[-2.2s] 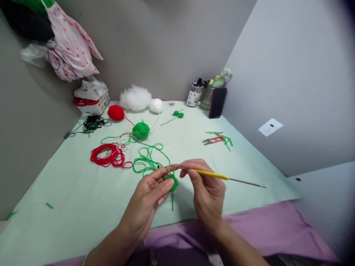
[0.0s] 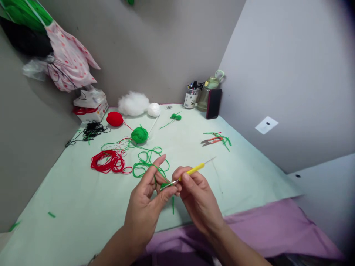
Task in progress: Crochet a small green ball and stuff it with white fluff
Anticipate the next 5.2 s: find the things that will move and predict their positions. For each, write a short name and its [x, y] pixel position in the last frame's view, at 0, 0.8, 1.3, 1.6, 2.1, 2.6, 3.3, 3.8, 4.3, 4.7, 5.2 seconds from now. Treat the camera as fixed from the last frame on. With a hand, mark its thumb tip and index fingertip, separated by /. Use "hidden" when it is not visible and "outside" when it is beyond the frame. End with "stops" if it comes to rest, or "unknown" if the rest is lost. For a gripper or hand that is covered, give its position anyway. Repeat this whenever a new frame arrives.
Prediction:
yellow-handled crochet hook: [193, 170] [204, 167] [212, 170] [216, 174] [219, 185] [217, 190] [300, 94] [196, 166] [198, 167] [310, 118] [217, 171]
small green crochet piece: [166, 188] [169, 188] [171, 184] [173, 186] [174, 186] [173, 186] [171, 154] [174, 166] [172, 170] [168, 170] [170, 177]
loose green yarn strand: [148, 162] [146, 162] [146, 161] [145, 161] [145, 161] [146, 160] [161, 171] [154, 157] stops
left hand: [177, 182]/[162, 156] [171, 175]/[171, 165] [170, 176]/[162, 157] [173, 180]/[157, 152] [174, 181]/[152, 150] [174, 182]/[162, 156] [174, 155]/[166, 138] [174, 160]/[162, 139] [172, 166]/[169, 153] [169, 164]/[166, 162] [171, 167]/[169, 169]
right hand: [183, 172]/[176, 179] [184, 166]/[176, 169] [193, 167]/[186, 168] [196, 174]/[186, 178] [195, 183]/[185, 187] [190, 186]/[180, 188] [257, 88]/[242, 91] [175, 162]/[178, 162] [179, 161]/[174, 159] [255, 101]/[232, 107] [190, 171]/[183, 174]

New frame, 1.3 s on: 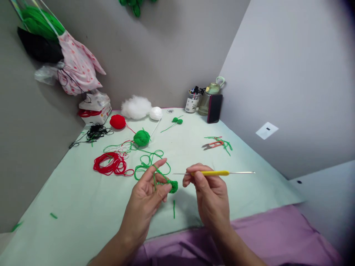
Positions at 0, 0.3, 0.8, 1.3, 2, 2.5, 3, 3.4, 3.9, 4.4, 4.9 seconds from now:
yellow-handled crochet hook: [214, 174] [218, 178] [221, 189] [218, 194] [296, 104] [198, 170] [200, 171] [305, 127] [219, 175] [215, 176] [214, 177]
small green crochet piece: [173, 187] [175, 189] [176, 189] [175, 189] [173, 158] [176, 169] [174, 174] [171, 173] [173, 181] stops
loose green yarn strand: [149, 164] [148, 164] [148, 164] [149, 163] [164, 174] [156, 160] [152, 160] [154, 158] [155, 160] stops
left hand: [172, 179]/[164, 160] [175, 183]/[159, 156] [176, 184]/[154, 153] [176, 185]/[165, 160] [177, 158]/[169, 142] [176, 164]/[164, 143] [174, 169]/[171, 156] [171, 167]/[168, 166] [174, 170]/[171, 172] [173, 172]/[170, 175] [175, 173]/[172, 176]
right hand: [195, 171]/[188, 171] [198, 178]/[189, 182] [197, 187]/[187, 191] [192, 190]/[183, 192] [256, 97]/[242, 99] [177, 166]/[180, 165] [181, 165]/[176, 162] [254, 110]/[233, 114] [193, 174]/[186, 177] [191, 174]/[183, 178] [190, 176]/[183, 180]

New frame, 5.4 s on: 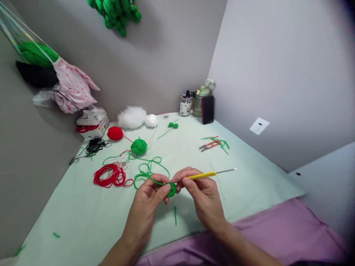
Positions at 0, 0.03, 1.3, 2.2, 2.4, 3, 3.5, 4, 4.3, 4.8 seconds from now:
yellow-handled crochet hook: [202, 176] [202, 175] [210, 177] [209, 180] [208, 183] [195, 175] [201, 181] [213, 181] [209, 184] [197, 187]
small green crochet piece: [171, 190] [171, 189] [169, 192] [168, 193] [167, 195] [169, 195] [170, 198] [165, 198] [166, 198] [170, 199]
left hand: [171, 182]/[168, 183] [171, 182]/[168, 182] [168, 181]/[167, 185] [167, 181]/[167, 186] [166, 183]/[165, 188] [171, 189]/[166, 187] [172, 192]/[166, 192] [168, 186]/[166, 188] [168, 186]/[165, 189] [172, 190]/[164, 175]
right hand: [183, 177]/[176, 181] [183, 176]/[176, 180] [188, 177]/[180, 183] [187, 180]/[177, 186] [184, 184]/[175, 189] [184, 175]/[177, 184] [181, 180]/[175, 184] [190, 177]/[181, 181] [186, 183]/[176, 187] [175, 190]/[168, 192]

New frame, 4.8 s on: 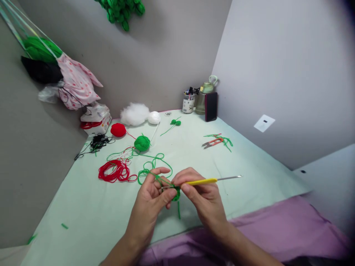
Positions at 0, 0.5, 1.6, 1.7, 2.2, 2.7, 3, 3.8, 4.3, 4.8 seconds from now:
yellow-handled crochet hook: [202, 182] [203, 170] [202, 177] [200, 177] [198, 176] [203, 176] [207, 170] [210, 207] [213, 177] [209, 174]
small green crochet piece: [175, 194] [186, 184] [176, 185] [173, 184] [179, 190] [176, 186] [174, 186] [169, 183] [173, 187] [169, 187]
loose green yarn strand: [151, 166] [151, 176] [144, 177] [144, 176] [144, 178] [144, 175] [144, 174] [147, 169] stops
left hand: [177, 185]/[168, 171] [137, 163]/[130, 172] [176, 185]/[178, 171] [173, 183]/[172, 168] [181, 188]/[167, 155] [177, 183]/[161, 156] [173, 181]/[164, 159] [171, 184]/[167, 168] [171, 181]/[167, 162] [177, 187]/[173, 162]
right hand: [181, 184]/[174, 186] [189, 175]/[187, 176] [182, 178]/[180, 178] [182, 177]/[176, 178] [180, 179]/[175, 179] [184, 177]/[179, 178] [191, 171]/[183, 177] [185, 191]/[174, 191] [191, 178]/[182, 182] [192, 177]/[183, 181]

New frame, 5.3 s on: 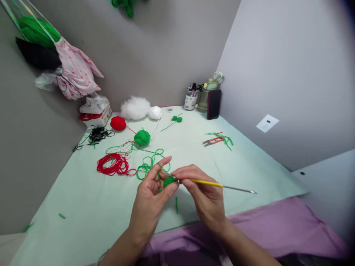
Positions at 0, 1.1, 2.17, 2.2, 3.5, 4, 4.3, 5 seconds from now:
yellow-handled crochet hook: [207, 183] [202, 171] [211, 167] [212, 169] [202, 219] [207, 176] [204, 198] [205, 166]
left hand: [177, 178]/[169, 158] [179, 176]/[173, 159] [172, 177]/[170, 162] [172, 178]/[170, 163] [176, 186]/[170, 164] [176, 179]/[172, 162] [174, 175]/[174, 161] [174, 180]/[173, 166]
right hand: [184, 177]/[175, 177] [182, 171]/[175, 174] [192, 169]/[183, 175] [192, 171]/[182, 176] [181, 192]/[170, 189] [185, 174]/[177, 177] [183, 182]/[172, 181] [187, 166]/[180, 169]

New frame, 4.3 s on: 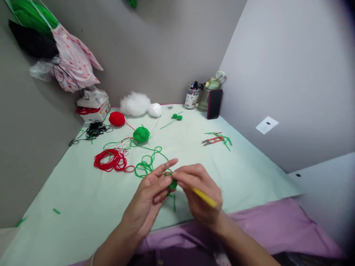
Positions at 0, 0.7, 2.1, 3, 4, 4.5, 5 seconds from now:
yellow-handled crochet hook: [204, 197] [206, 165] [206, 181] [204, 162] [214, 167] [209, 166] [205, 167]
small green crochet piece: [172, 184] [173, 177] [171, 177] [173, 181] [173, 183] [170, 185] [174, 185]
left hand: [174, 172]/[174, 159] [173, 178]/[173, 163] [176, 176]/[171, 157] [173, 180]/[173, 163] [173, 176]/[173, 160] [172, 179]/[176, 159] [175, 181]/[177, 161]
right hand: [183, 180]/[173, 179] [188, 164]/[180, 166] [181, 178]/[171, 175] [191, 164]/[183, 169] [193, 170]/[184, 173] [191, 169]/[183, 173] [190, 170]/[182, 176]

